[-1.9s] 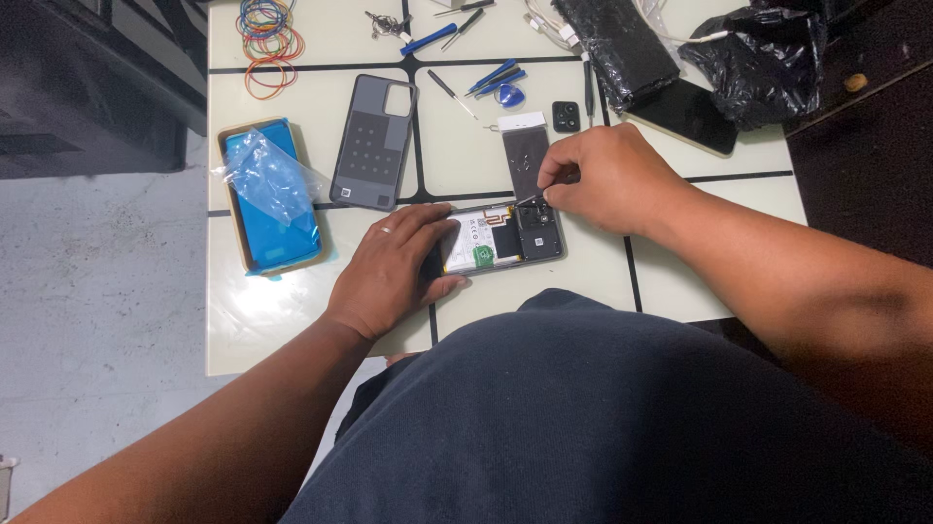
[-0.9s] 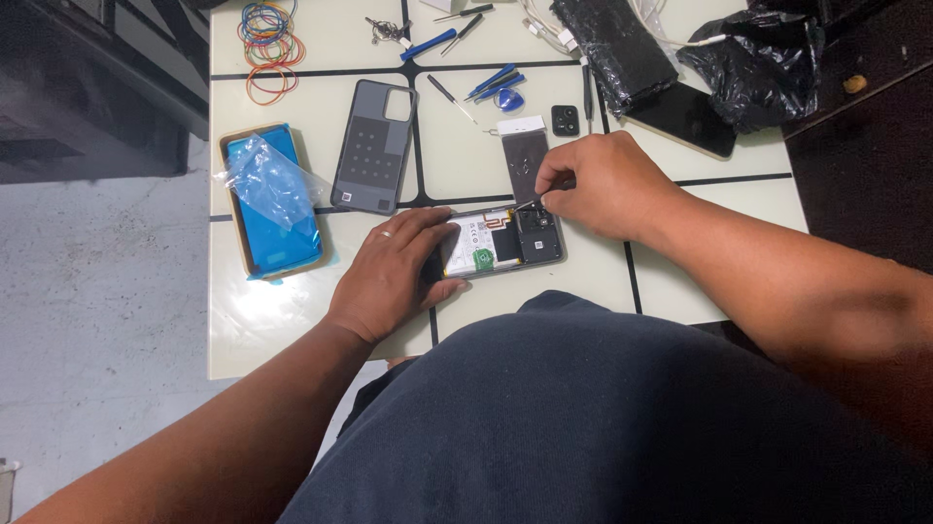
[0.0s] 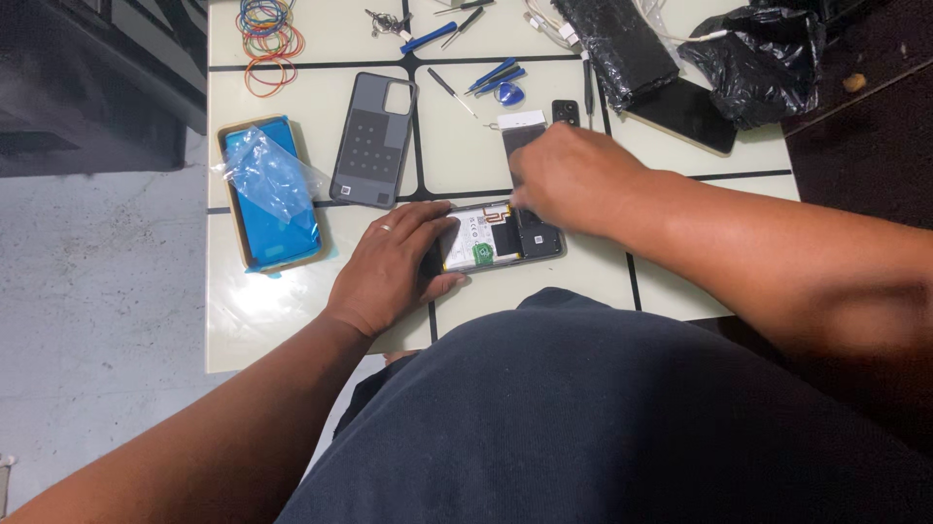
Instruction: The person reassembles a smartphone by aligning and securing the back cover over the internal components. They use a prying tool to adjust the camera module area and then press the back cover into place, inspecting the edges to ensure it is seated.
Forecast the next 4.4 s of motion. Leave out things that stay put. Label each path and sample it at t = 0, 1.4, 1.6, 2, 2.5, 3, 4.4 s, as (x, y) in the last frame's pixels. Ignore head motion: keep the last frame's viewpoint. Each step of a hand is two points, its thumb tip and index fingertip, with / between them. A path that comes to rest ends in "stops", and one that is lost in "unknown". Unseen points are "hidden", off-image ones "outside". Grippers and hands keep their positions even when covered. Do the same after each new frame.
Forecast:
opened smartphone with exposed battery: (496, 236) (499, 238) (497, 238) (498, 236) (499, 236) (489, 241) (491, 194)
black metal-tipped tweezers: (518, 204) (532, 203) (517, 203) (516, 206) (514, 210) (512, 213) (536, 75)
left hand: (464, 284)/(452, 219) (452, 286)/(447, 210) (454, 289)/(448, 211) (457, 284)/(451, 210) (458, 285)/(450, 208) (462, 250)/(471, 195) (487, 168)/(487, 144)
right hand: (523, 199)/(537, 191) (536, 199)/(516, 183) (533, 194)/(532, 194) (526, 186)/(525, 190) (532, 186)/(530, 184) (533, 206)/(528, 203) (543, 80)/(529, 101)

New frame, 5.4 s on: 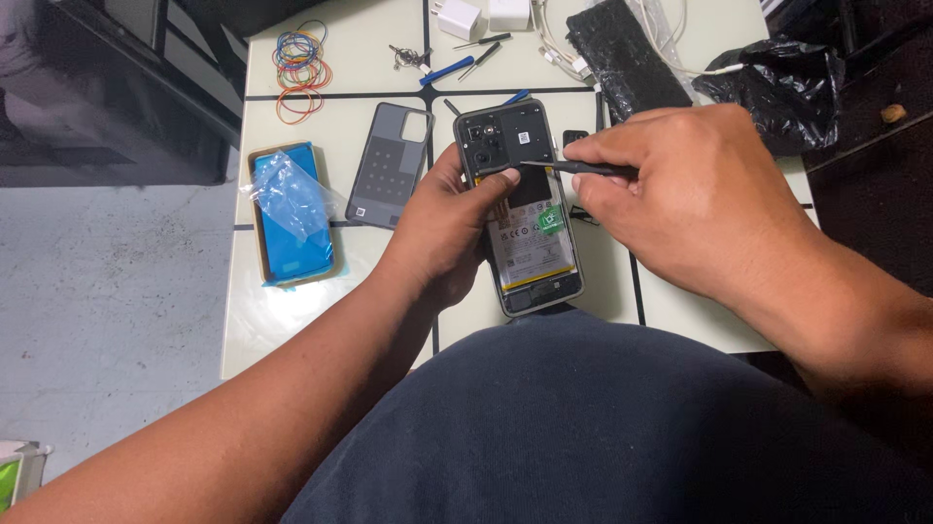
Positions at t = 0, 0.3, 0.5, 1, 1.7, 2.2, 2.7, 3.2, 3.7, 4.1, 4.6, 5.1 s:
opened smartphone with exposed battery: (519, 207) (520, 208) (518, 216) (514, 207) (519, 165) (524, 165) (529, 195) (528, 191) (533, 173) (524, 157) (506, 144) (505, 133)
black metal-tipped tweezers: (580, 167) (583, 169) (577, 175) (575, 161) (588, 110) (568, 109) (562, 141) (562, 135) (572, 108) (556, 95) (531, 87) (555, 74)
left hand: (514, 175)/(511, 150) (514, 178)/(511, 155) (523, 185)/(513, 154) (517, 179)/(506, 151) (517, 140)/(505, 103) (528, 131)/(515, 88) (527, 162)/(517, 136) (532, 156)/(520, 124) (535, 133)/(526, 97) (526, 120)/(514, 77) (507, 108)/(497, 73) (503, 98)/(495, 65)
right hand: (585, 179)/(576, 145) (587, 177)/(575, 148) (581, 182)/(565, 157) (553, 161)/(561, 141) (550, 113)/(579, 73) (558, 96)/(583, 86) (565, 128)/(590, 120) (573, 138)/(600, 138) (581, 119)/(596, 109) (566, 100)/(574, 94) (537, 96)/(537, 75) (555, 88)/(557, 71)

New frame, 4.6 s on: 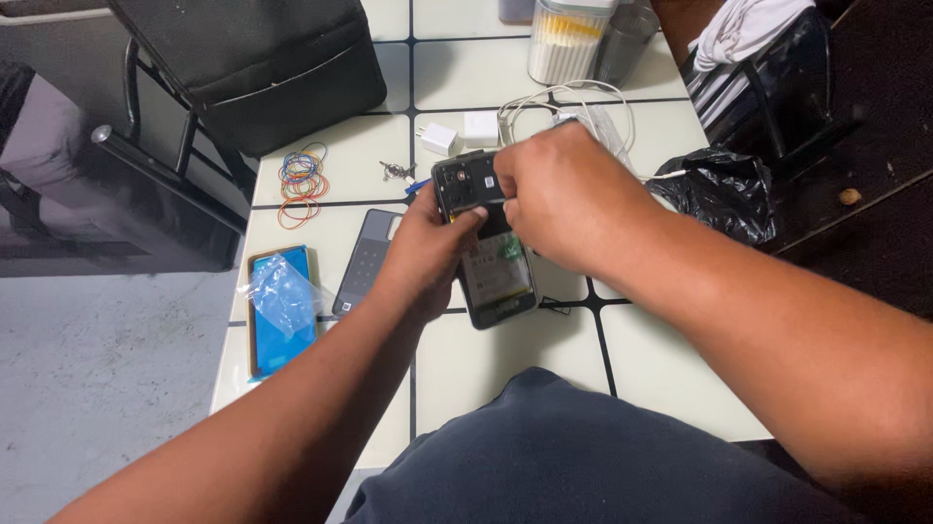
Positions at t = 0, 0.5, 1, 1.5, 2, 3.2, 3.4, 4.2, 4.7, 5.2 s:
black metal-tipped tweezers: (501, 199) (520, 190) (559, 178) (556, 177) (562, 176) (550, 182) (549, 182) (553, 183) stops
left hand: (485, 210)/(476, 180) (481, 203)/(473, 175) (474, 196)/(469, 175) (477, 196)/(474, 172) (479, 195)/(474, 172) (472, 174)/(466, 186) (478, 172)/(483, 188) (486, 173)/(488, 195) (483, 182)/(460, 193) (486, 179)/(466, 186)
right hand: (506, 207)/(506, 189) (521, 202)/(523, 187) (545, 188)/(548, 172) (544, 185)/(548, 166) (552, 182)/(555, 166) (541, 193)/(541, 169) (540, 193)/(537, 169) (540, 197)/(535, 175) (550, 192)/(545, 169) (549, 193)/(546, 169)

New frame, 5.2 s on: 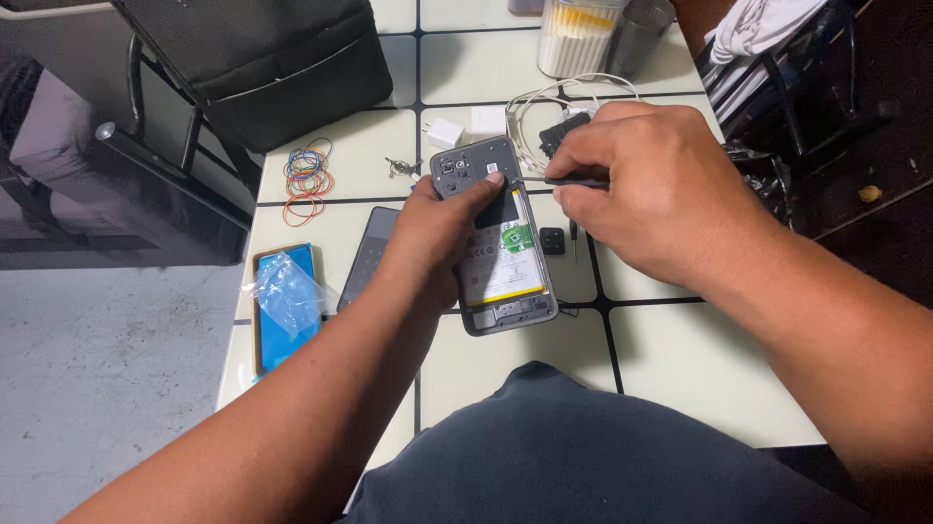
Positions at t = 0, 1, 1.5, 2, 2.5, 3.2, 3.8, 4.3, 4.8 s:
opened smartphone with exposed battery: (494, 236) (493, 236) (491, 236) (491, 232) (493, 238) (508, 263) (499, 244) (497, 241) (495, 238)
black metal-tipped tweezers: (571, 180) (567, 189) (559, 182) (570, 183) (572, 184) (572, 215) (581, 203) (581, 193) (559, 194)
left hand: (496, 175)/(475, 183) (512, 197)/(470, 186) (513, 204)/(468, 183) (513, 197)/(470, 176) (517, 204)/(470, 180) (532, 233)/(484, 206) (524, 212)/(473, 187) (522, 206)/(477, 184) (521, 205)/(471, 181)
right hand: (563, 190)/(560, 165) (568, 196)/(562, 177) (557, 181)/(561, 175) (559, 191)/(548, 175) (549, 183)/(552, 155) (585, 194)/(597, 191) (543, 199)/(553, 179) (560, 195)/(568, 182) (560, 196)/(570, 192)

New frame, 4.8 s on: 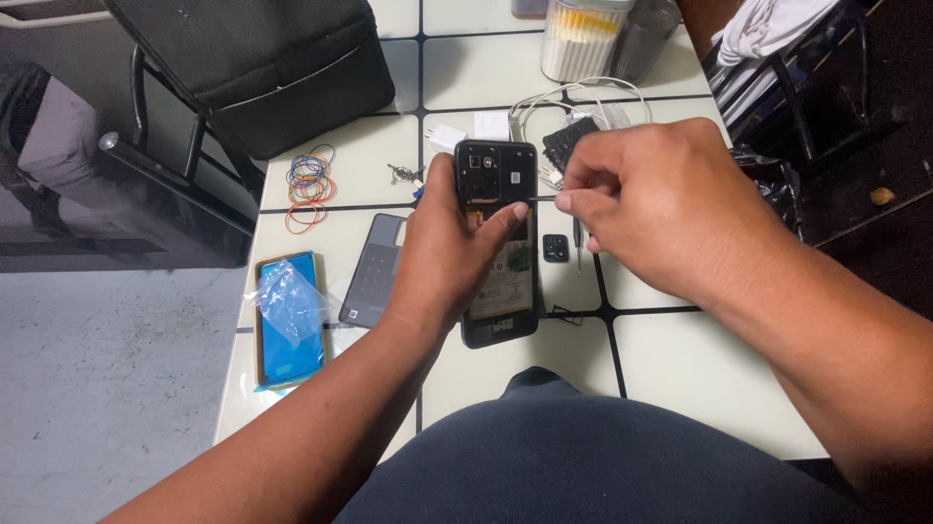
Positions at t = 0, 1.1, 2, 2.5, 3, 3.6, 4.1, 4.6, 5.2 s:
opened smartphone with exposed battery: (497, 242) (501, 241) (508, 238) (506, 239) (507, 249) (522, 263) stops
black metal-tipped tweezers: (561, 198) (581, 195) (597, 145) (597, 146) (596, 154) (578, 172) stops
left hand: (523, 209)/(473, 186) (526, 203)/(480, 180) (531, 200)/(493, 175) (532, 199)/(493, 177) (511, 170)/(487, 156) (500, 203)/(507, 178) (508, 184)/(504, 186) (511, 187)/(504, 187) (510, 180)/(508, 180)
right hand: (562, 200)/(572, 196) (565, 207)/(575, 183) (590, 154)/(598, 127) (589, 157)/(597, 126) (586, 166)/(594, 136) (570, 182)/(576, 158) (557, 186)/(559, 158) (557, 185)/(561, 159) (561, 185)/(566, 155)

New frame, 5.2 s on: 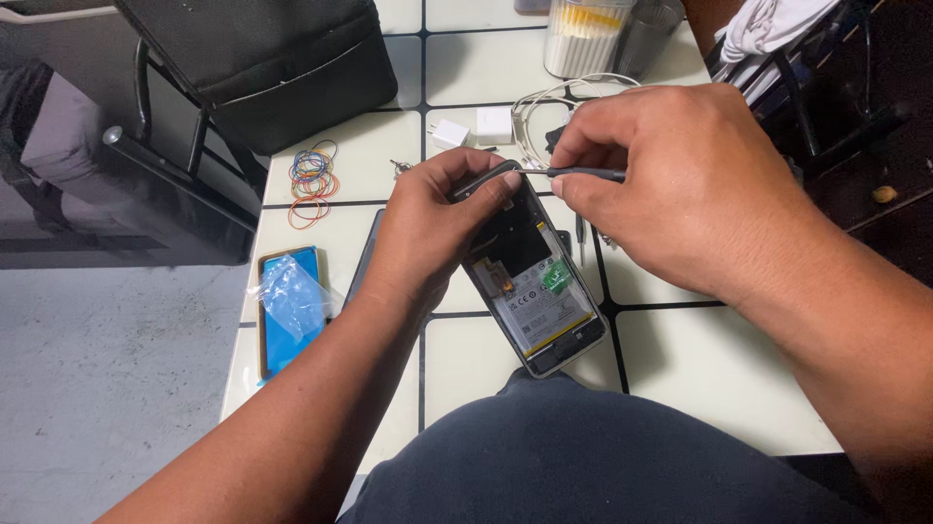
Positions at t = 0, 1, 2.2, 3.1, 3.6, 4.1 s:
opened smartphone with exposed battery: (528, 269) (537, 265) (537, 259) (529, 271) (529, 273) (508, 277)
black metal-tipped tweezers: (579, 172) (582, 168) (562, 162) (558, 157) (561, 159) (556, 174)
left hand: (516, 179)/(514, 179) (516, 181)/(498, 150) (502, 171)/(492, 141) (502, 162)/(500, 151) (504, 166)/(504, 157) (509, 183)/(509, 174)
right hand: (567, 183)/(572, 153) (572, 179)/(579, 160) (568, 176)/(562, 159) (563, 175)/(558, 154) (570, 175)/(568, 156) (571, 184)/(570, 175)

